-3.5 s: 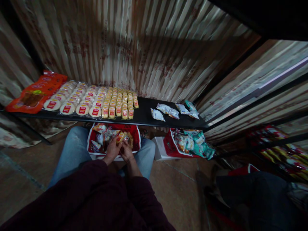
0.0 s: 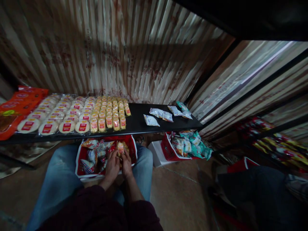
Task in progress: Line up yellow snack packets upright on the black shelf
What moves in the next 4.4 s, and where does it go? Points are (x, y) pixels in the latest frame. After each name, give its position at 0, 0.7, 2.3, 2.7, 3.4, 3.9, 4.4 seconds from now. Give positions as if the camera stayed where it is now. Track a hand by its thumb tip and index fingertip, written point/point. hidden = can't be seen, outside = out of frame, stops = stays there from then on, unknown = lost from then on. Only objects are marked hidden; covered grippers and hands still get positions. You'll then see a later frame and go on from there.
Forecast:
yellow snack packet with red label: (120, 148) (131, 142) (130, 113) stops
left hand: (116, 158)/(120, 151) (127, 150)/(130, 144) (135, 119)/(134, 115) stops

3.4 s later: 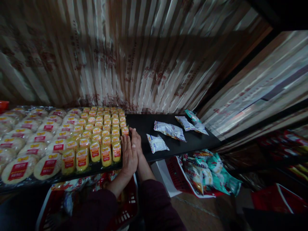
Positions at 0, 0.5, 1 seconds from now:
right hand: (134, 129)/(128, 129) (137, 125)/(129, 123) (133, 119)/(126, 119)

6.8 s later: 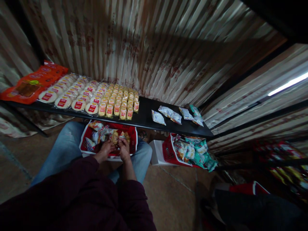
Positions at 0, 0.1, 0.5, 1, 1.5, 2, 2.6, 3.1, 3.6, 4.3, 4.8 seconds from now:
yellow snack packet with red label: (115, 137) (114, 137) (113, 137) (112, 138) (113, 136) (120, 135) (129, 134) (138, 130) (142, 115) (140, 109) (137, 108)
left hand: (115, 142)/(114, 141) (114, 142)/(113, 141) (111, 143)/(112, 141) (110, 143)/(112, 140) (112, 140)/(111, 139) (117, 140)/(118, 136) (122, 142)/(126, 136) (130, 137)/(135, 132) (137, 123)/(139, 119) (141, 117)/(143, 114) (141, 117)/(142, 112)

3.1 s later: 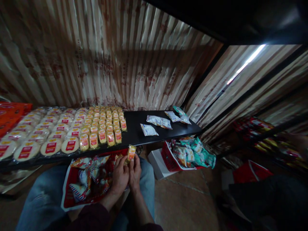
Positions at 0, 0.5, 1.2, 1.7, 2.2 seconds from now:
yellow snack packet with red label: (131, 153) (131, 135) (127, 128) (125, 127) (124, 127)
left hand: (124, 165)/(128, 157) (128, 146)/(129, 140) (130, 137)/(132, 132) (131, 136)/(131, 130) (132, 136)/(131, 129)
right hand: (133, 159)/(133, 154) (132, 140)/(132, 137) (129, 134)/(128, 132) stops

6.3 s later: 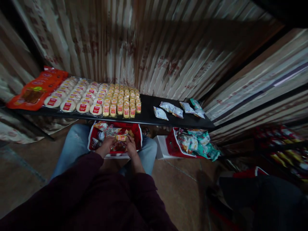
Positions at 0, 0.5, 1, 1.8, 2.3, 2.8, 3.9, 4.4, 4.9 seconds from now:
yellow snack packet with red label: (121, 137) (117, 138) (118, 139) (117, 139) (117, 139) (115, 141) (115, 142) (118, 137) (122, 138)
left hand: (115, 138)/(114, 137) (114, 139)/(113, 138) (117, 142)/(116, 137) (117, 142)/(116, 140) (117, 143)/(118, 141) (114, 142)/(114, 140) (112, 143)/(114, 141) (116, 141)/(117, 138) (118, 144)/(121, 138)

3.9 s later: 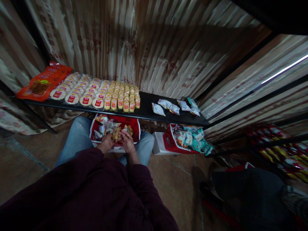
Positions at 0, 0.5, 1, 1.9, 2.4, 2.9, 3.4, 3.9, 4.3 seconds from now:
yellow snack packet with red label: (116, 133) (118, 130) (122, 131) (137, 116) (141, 108) (139, 107) stops
left hand: (113, 135)/(115, 133) (117, 133)/(117, 131) (118, 136)/(121, 131) (133, 123)/(135, 117) (140, 116)/(141, 111) (141, 115)/(142, 110) (141, 115)/(142, 111) (140, 116)/(142, 111) (139, 119)/(143, 111)
right hand: (123, 135)/(122, 132) (120, 136)/(120, 133) (122, 135)/(122, 132) (137, 120)/(139, 116) (142, 111)/(143, 107) (141, 110)/(141, 108) (141, 110)/(140, 109) (148, 104)/(144, 103) (147, 101)/(142, 100)

